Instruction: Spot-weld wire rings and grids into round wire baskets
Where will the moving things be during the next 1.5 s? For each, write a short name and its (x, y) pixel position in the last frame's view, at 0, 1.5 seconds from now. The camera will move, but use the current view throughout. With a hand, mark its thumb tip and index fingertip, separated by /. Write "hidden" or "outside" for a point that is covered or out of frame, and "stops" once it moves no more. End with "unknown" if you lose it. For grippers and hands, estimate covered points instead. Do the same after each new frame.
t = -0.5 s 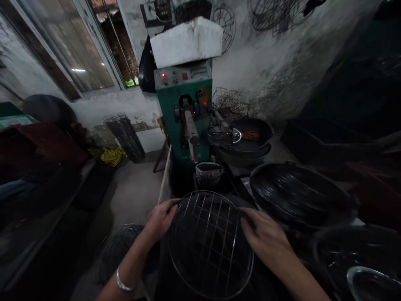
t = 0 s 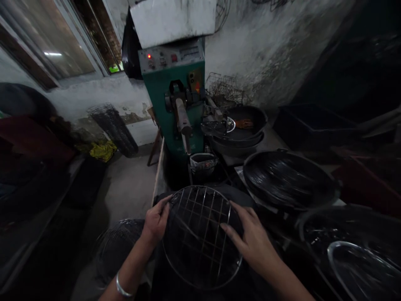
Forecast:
left hand: (168, 204)/(172, 197) (175, 238)/(176, 220)

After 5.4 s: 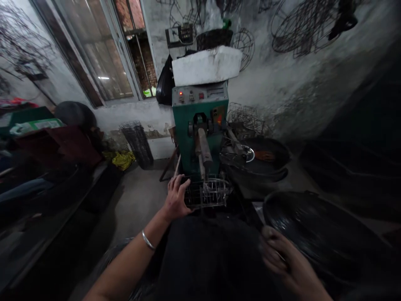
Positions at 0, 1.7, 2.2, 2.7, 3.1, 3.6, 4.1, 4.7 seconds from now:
round wire grid basket: (208, 192) (211, 196) (212, 191) (211, 187) (209, 187) (210, 184) (207, 186) (203, 192)
small thin metal tool: (266, 232) hidden hidden hidden hidden (227, 207) (233, 215) (206, 197)
left hand: (198, 205)/(190, 181) (204, 210)/(198, 188) (207, 205)/(199, 184) (207, 201)/(199, 180) (205, 196)/(198, 177) (203, 189)/(194, 172) (197, 197)/(183, 173) (192, 206)/(186, 183)
right hand: (259, 232)/(259, 240) (211, 210)/(207, 208) (211, 204)/(208, 200) (210, 198)/(207, 195) (211, 192)/(207, 188) (226, 209)/(223, 208) (230, 216)/(237, 219) (213, 208)/(204, 197)

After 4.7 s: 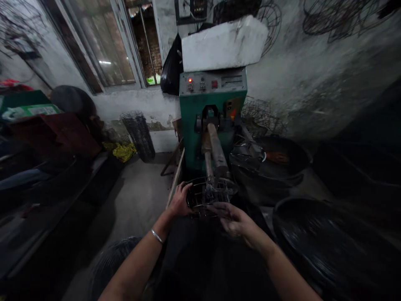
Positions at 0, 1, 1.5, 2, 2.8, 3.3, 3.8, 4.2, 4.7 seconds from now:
round wire grid basket: (209, 197) (219, 201) (221, 199) (220, 195) (215, 190) (216, 190) (212, 190) (209, 191) (219, 203)
small thin metal tool: (217, 209) hidden hidden hidden (234, 221) (232, 228) (227, 222) (209, 216) hidden
left hand: (196, 212)/(190, 185) (205, 218)/(204, 189) (208, 218)/(206, 189) (208, 214)/(205, 187) (204, 198)/(199, 176) (205, 198)/(199, 175) unknown
right hand: (226, 226)/(214, 208) (219, 212)/(214, 208) (221, 213)/(216, 208) unknown

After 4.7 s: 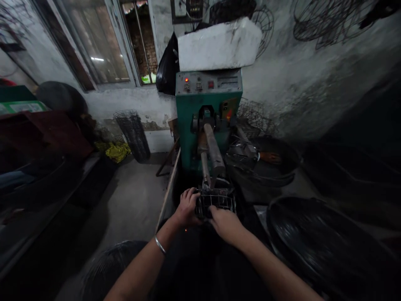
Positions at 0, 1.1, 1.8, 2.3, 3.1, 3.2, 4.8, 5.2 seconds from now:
round wire grid basket: (216, 203) (217, 195) (212, 189) (206, 191) (217, 200) (218, 199) hidden (207, 191)
small thin metal tool: hidden hidden (224, 214) (213, 213) hidden hidden hidden hidden
left hand: (202, 221)/(200, 194) (205, 210)/(201, 186) (203, 196)/(197, 172) (192, 205)/(183, 181) (203, 219)/(199, 192) (204, 217)/(200, 191) unknown
right hand: (214, 220)/(210, 215) (221, 209)/(216, 204) (228, 221)/(221, 219) (209, 223)/(202, 205) (216, 214)/(212, 210) (217, 213)/(212, 209) unknown

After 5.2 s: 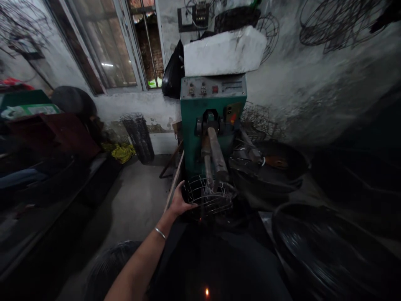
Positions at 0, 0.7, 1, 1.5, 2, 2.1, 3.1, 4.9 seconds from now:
round wire grid basket: (209, 195) (222, 213) (219, 213) (219, 212) (219, 211) (219, 210) (219, 200) (205, 195)
small thin metal tool: hidden (259, 244) (223, 220) hidden hidden hidden hidden (210, 210)
left hand: (196, 204)/(183, 181) (210, 226)/(206, 196) (207, 227)/(203, 198) (205, 227)/(204, 198) (207, 226)/(203, 198) (207, 227)/(203, 198) (209, 217)/(202, 192) (194, 208)/(184, 183)

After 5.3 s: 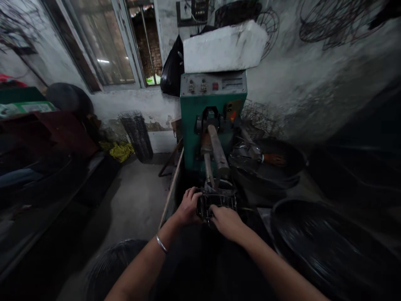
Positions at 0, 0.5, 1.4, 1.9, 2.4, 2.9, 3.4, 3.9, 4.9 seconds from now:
round wire grid basket: (217, 206) (220, 205) (218, 195) (214, 191) (210, 191) (218, 204) (222, 211) (222, 208) (218, 195)
left hand: (204, 221)/(202, 195) (207, 220)/(205, 192) (206, 205)/(204, 181) (206, 198)/(202, 173) (198, 203)/(188, 179) (205, 220)/(203, 196) (208, 224)/(206, 197) (210, 220)/(206, 195) (210, 204)/(206, 182)
right hand: (215, 219)/(211, 216) (221, 218)/(215, 214) (230, 214)/(224, 207) (232, 220)/(222, 210) (217, 231)/(208, 214) (214, 237)/(211, 220) (220, 220)/(215, 216) unknown

